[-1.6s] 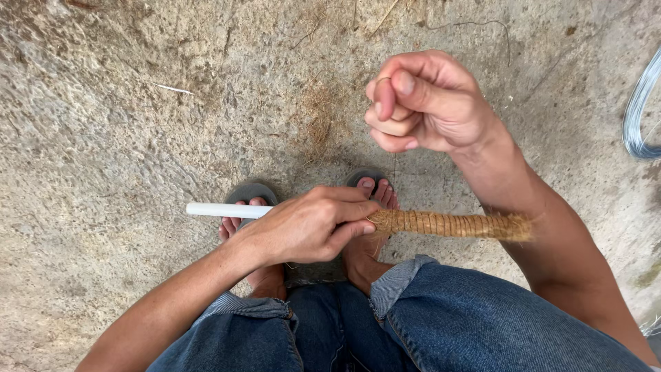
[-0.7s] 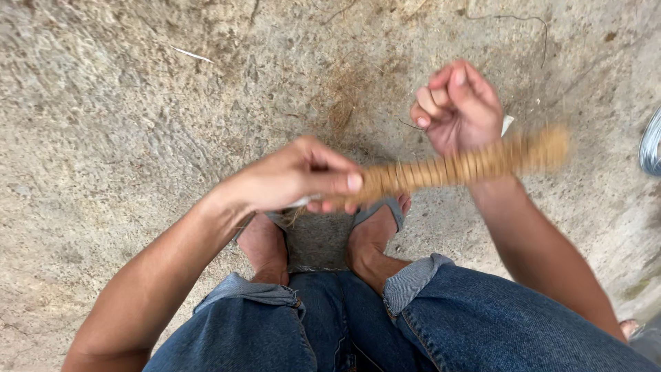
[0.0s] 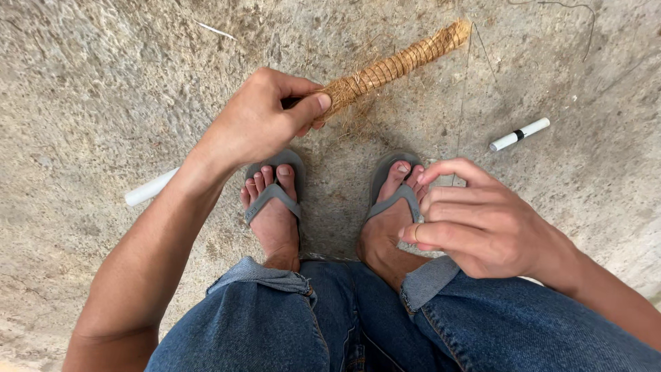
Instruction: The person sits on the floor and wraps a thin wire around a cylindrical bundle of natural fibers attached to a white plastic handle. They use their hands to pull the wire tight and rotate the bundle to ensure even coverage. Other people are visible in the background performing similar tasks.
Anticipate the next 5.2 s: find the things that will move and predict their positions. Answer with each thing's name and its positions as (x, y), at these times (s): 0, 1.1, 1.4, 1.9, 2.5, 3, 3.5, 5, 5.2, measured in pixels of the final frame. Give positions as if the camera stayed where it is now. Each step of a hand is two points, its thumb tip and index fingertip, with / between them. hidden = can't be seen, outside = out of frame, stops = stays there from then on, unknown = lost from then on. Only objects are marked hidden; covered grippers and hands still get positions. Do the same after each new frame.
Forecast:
white pipe wrapped in brown fiber: (310, 106) (343, 197) (347, 196) (346, 194) (291, 171) (260, 158) (309, 179) (355, 189) (364, 159)
thin dark wire: (460, 134) (482, 199) (462, 184) (375, 159) (461, 151) (412, 167) hidden (416, 89) (412, 93)
left hand: (324, 100)/(316, 122) (366, 212)/(351, 211) (359, 208)/(380, 188) (344, 209)/(389, 185) (294, 182)/(328, 161) (285, 174)/(301, 147) (326, 198)/(344, 180) (371, 206)/(371, 194) (365, 167)/(363, 163)
right hand: (413, 243)/(407, 237) (416, 148)/(400, 158) (384, 89)/(373, 111) (382, 90)/(376, 115) (527, 87)/(521, 91) (452, 164)/(441, 172) (430, 119)/(408, 111) (437, 61)/(430, 102) (429, 85)/(422, 118)

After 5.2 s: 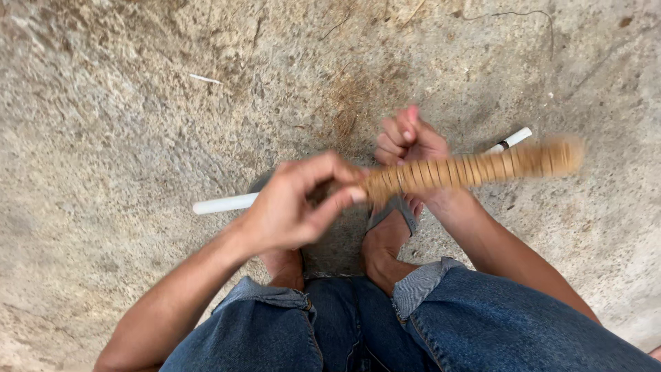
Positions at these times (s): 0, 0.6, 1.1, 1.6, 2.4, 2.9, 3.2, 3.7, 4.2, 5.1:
white pipe wrapped in brown fiber: (356, 187) (326, 112) (337, 161) (349, 178) (342, 182) (315, 184) (327, 200) (346, 211) (368, 169) (387, 140)
thin dark wire: (400, 118) (386, 137) (385, 145) (385, 153) (429, 155) (447, 155) hidden hidden hidden hidden
left hand: (358, 194)/(356, 191) (342, 102)/(337, 95) (359, 161)/(363, 156) (370, 198)/(372, 183) (357, 197)/(373, 171) (340, 187)/(350, 177) (356, 213)/(374, 199) (364, 233)/(389, 212) (368, 172)/(382, 148) (355, 125)/(356, 89)
right hand: (417, 107)/(414, 139) (383, 200)/(397, 192) (399, 164)/(407, 176) (386, 123)/(390, 150) (410, 115)/(420, 145) (526, 135)/(516, 139) (519, 86)/(518, 76) (465, 140)/(469, 166) (424, 139)/(425, 164) (398, 140)/(419, 148)

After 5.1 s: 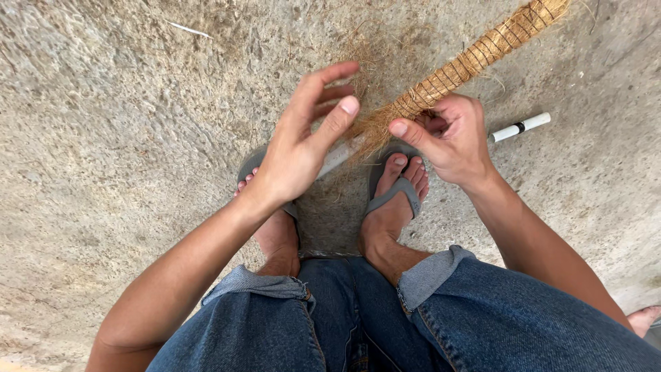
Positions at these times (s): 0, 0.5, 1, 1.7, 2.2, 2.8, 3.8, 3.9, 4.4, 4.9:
white pipe wrapped in brown fiber: (382, 126) (369, 113) (347, 108) (331, 145) (341, 160) (331, 166) (351, 207) (350, 209) (358, 209) (383, 185)
thin dark wire: hidden hidden (396, 112) hidden hidden hidden hidden (407, 199) (396, 161) (424, 158)
left hand: (353, 106)/(353, 67) (378, 123)/(373, 95) (353, 106)/(358, 99) (356, 147)/(341, 144) (357, 162)/(367, 136) (351, 184)/(374, 160) (355, 228)/(379, 216) (355, 229)/(379, 219) (370, 228)/(396, 225) (387, 200)/(400, 196)
right hand: (395, 126)/(414, 135) (393, 116)/(397, 117) (407, 126)/(402, 126) (394, 146)/(382, 141) (388, 149)/(392, 142) (381, 156)/(381, 148) (414, 206)/(413, 211) (428, 209)/(435, 211) (405, 108)/(426, 143) (438, 86)/(438, 122)

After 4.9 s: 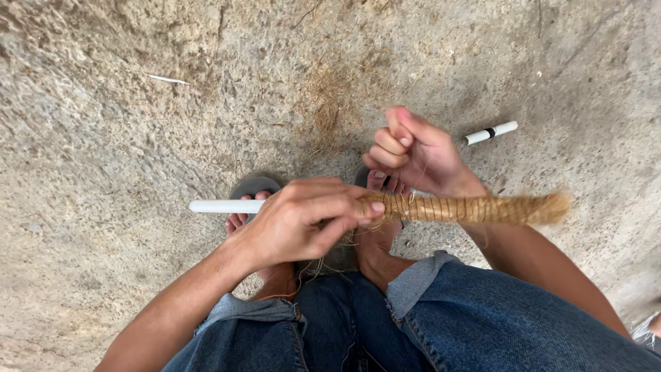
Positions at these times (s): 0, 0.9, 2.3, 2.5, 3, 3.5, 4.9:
white pipe wrapped in brown fiber: (356, 208) (332, 131) (334, 175) (332, 176) (314, 179) (325, 202) (347, 188)
thin dark wire: (398, 176) (367, 165) hidden (358, 146) (414, 141) hidden hidden
left hand: (362, 222)/(372, 218) (347, 124)/(338, 113) (352, 183)/(355, 175) (356, 187)/(358, 177) (327, 187)/(341, 170) (344, 216)/(349, 210) (357, 201)/(355, 193)
right hand: (402, 108)/(408, 141) (360, 219)/(380, 202) (362, 129)/(364, 149) (354, 120)/(356, 142) (461, 121)/(476, 142) (540, 14)/(529, 26) (360, 151)/(369, 145)

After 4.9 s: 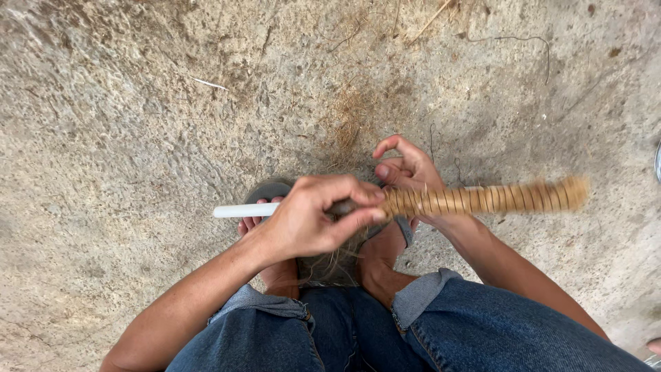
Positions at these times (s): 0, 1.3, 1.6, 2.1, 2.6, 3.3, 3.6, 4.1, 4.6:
white pipe wrapped in brown fiber: (367, 205) (356, 173) (368, 158) (369, 151) (359, 154) (367, 162) (364, 159) stops
left hand: (375, 218)/(374, 211) (359, 170)/(356, 165) (305, 145)/(308, 119) (350, 200)/(340, 191) (339, 157)/(341, 146) (349, 173)/(333, 152) (348, 162)/(345, 150) (349, 181)/(364, 152) (361, 167)/(363, 125)
right hand: (377, 168)/(386, 164) (373, 174)/(400, 181) (380, 156)/(407, 170) (387, 145)/(403, 158) (373, 152)/(394, 171) (371, 168)/(399, 185) (373, 166)/(380, 173) (375, 163)/(392, 178) (377, 165)/(398, 178)

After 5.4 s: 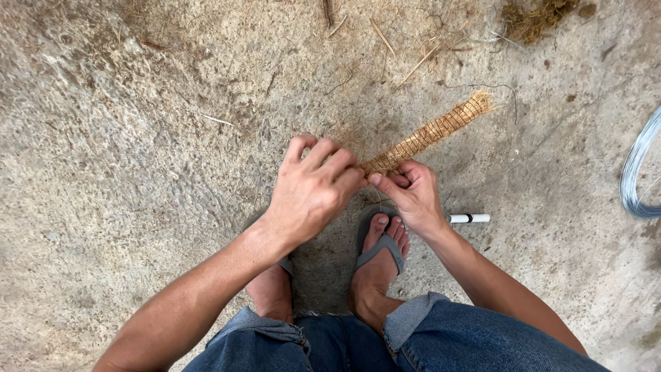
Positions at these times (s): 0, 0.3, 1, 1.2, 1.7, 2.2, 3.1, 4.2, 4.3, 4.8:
white pipe wrapped in brown fiber: (362, 173) (364, 172) (366, 171) (360, 169) (363, 169) (364, 176) (371, 232) (322, 162) (323, 158) (335, 187)
thin dark wire: hidden hidden hidden hidden hidden hidden (421, 200) (350, 193) (351, 200) (359, 161)
left hand: (356, 180)/(354, 173) (359, 196)/(361, 172) (366, 183)/(362, 173) (360, 178)/(358, 168) (368, 180)/(360, 154) (362, 189)/(356, 166) (385, 245)/(391, 220) (331, 163)/(322, 148) (333, 160)/(328, 144) (349, 196)/(354, 181)
right hand: (374, 177)/(401, 193) (376, 174)/(400, 192) (376, 174)/(396, 192) (375, 184)/(394, 187) (377, 172)/(380, 181) (378, 183)/(388, 192) (435, 152)/(414, 159) (363, 209)/(345, 205) (359, 204)/(341, 202) (370, 168)/(353, 170)

